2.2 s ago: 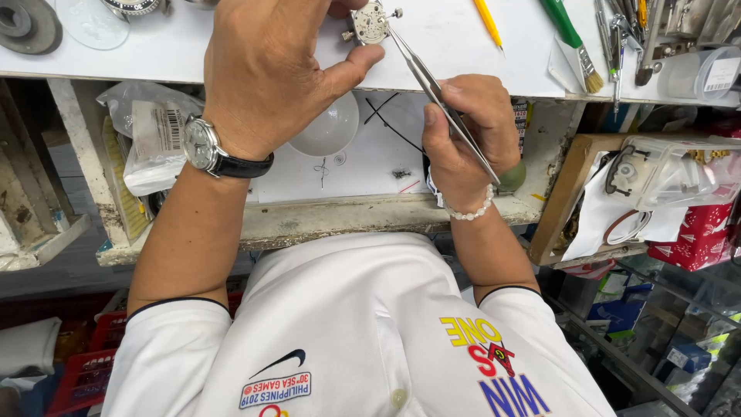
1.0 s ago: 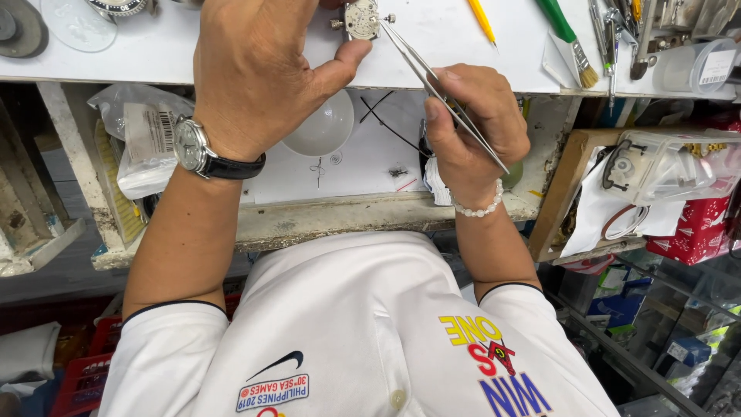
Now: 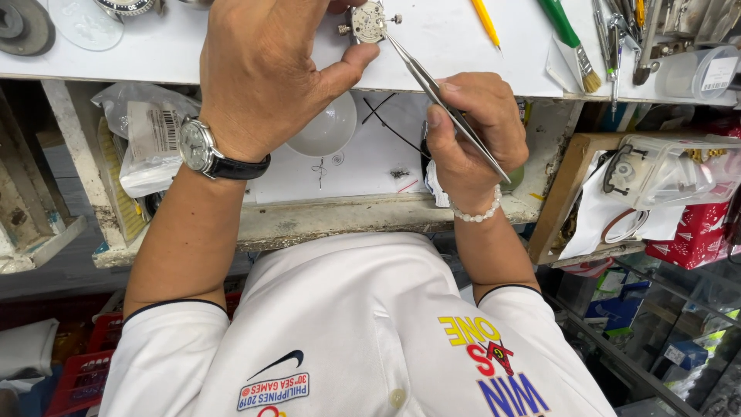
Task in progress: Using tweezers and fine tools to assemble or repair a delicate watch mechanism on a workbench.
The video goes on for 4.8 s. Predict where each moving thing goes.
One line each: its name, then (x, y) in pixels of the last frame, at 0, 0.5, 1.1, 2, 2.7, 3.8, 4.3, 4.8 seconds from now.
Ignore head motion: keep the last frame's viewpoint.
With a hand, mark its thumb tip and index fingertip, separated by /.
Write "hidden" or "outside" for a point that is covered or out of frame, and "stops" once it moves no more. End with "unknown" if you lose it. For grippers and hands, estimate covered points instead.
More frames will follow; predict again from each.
steel tweezers: (448, 108) (446, 105) (447, 106) (444, 109) (466, 96) (465, 95) (447, 111) (444, 110)
right hand: (434, 107)/(446, 93) (432, 105)/(444, 90) (436, 104)/(445, 93) (431, 107)/(441, 96) (452, 88)/(467, 77) (453, 90)/(464, 82) (440, 108)/(460, 109) (435, 102)/(455, 105)

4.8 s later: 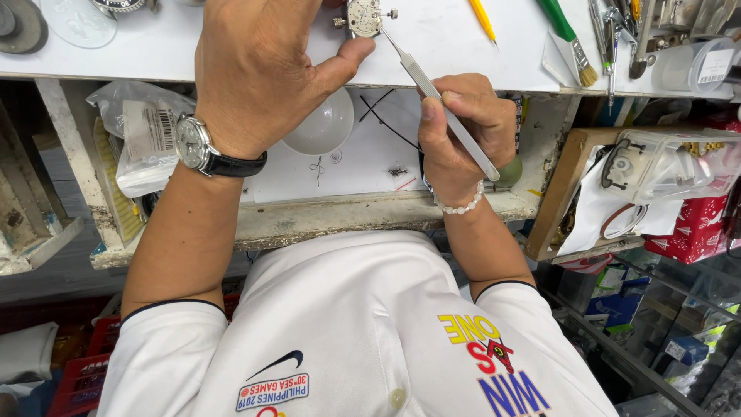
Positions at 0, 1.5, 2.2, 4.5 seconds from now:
right hand: (431, 97)/(451, 100) (430, 103)/(444, 94) (443, 92)/(462, 93) (434, 97)/(452, 83)

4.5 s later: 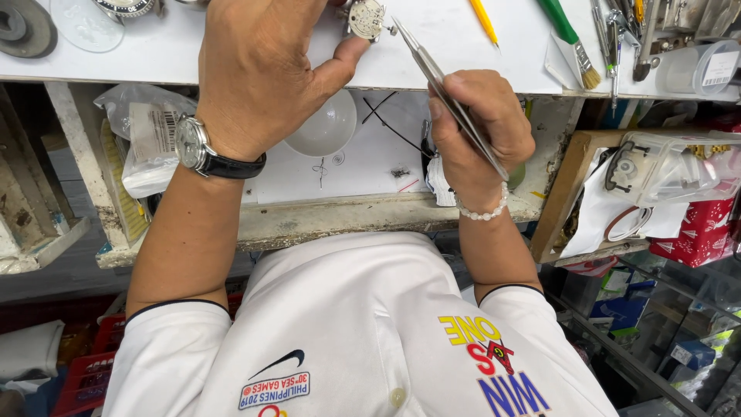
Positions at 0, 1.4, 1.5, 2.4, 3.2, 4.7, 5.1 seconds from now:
right hand: (435, 99)/(452, 85) (430, 100)/(438, 93) (431, 97)/(438, 93) (428, 97)/(434, 96) (431, 101)/(440, 90) stops

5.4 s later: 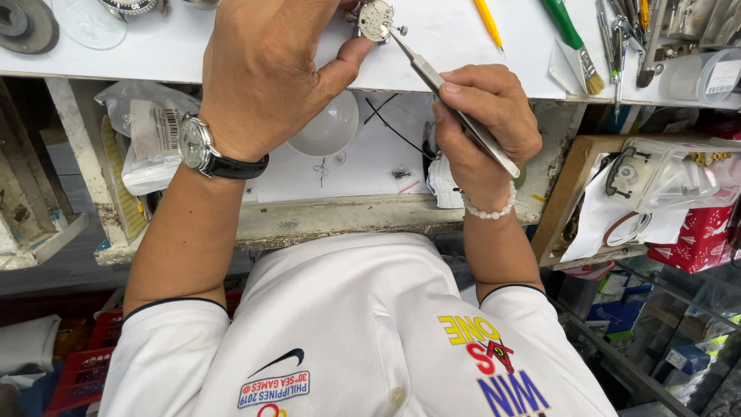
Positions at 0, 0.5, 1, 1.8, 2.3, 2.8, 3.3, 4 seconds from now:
steel tweezers: (454, 103) (446, 110) (449, 108) (447, 108) (458, 106) (468, 109) (447, 109) (463, 103)
watch movement in metal holder: (375, 21) (375, 22) (376, 21) (377, 22) (377, 22) (372, 5) (374, 12) (376, 13)
left hand: (361, 34)/outside (365, 36)/outside (368, 39)/outside (368, 38)/outside (372, 43)/outside (373, 13)/outside (373, 19)/(334, 4) (374, 26)/outside
right hand: (437, 100)/(447, 95) (435, 103)/(434, 105) (437, 105)/(444, 102) (434, 106)/(440, 102) (445, 105)/(458, 95) (450, 103)/(464, 89) (432, 100)/(440, 93) (447, 97)/(458, 85)

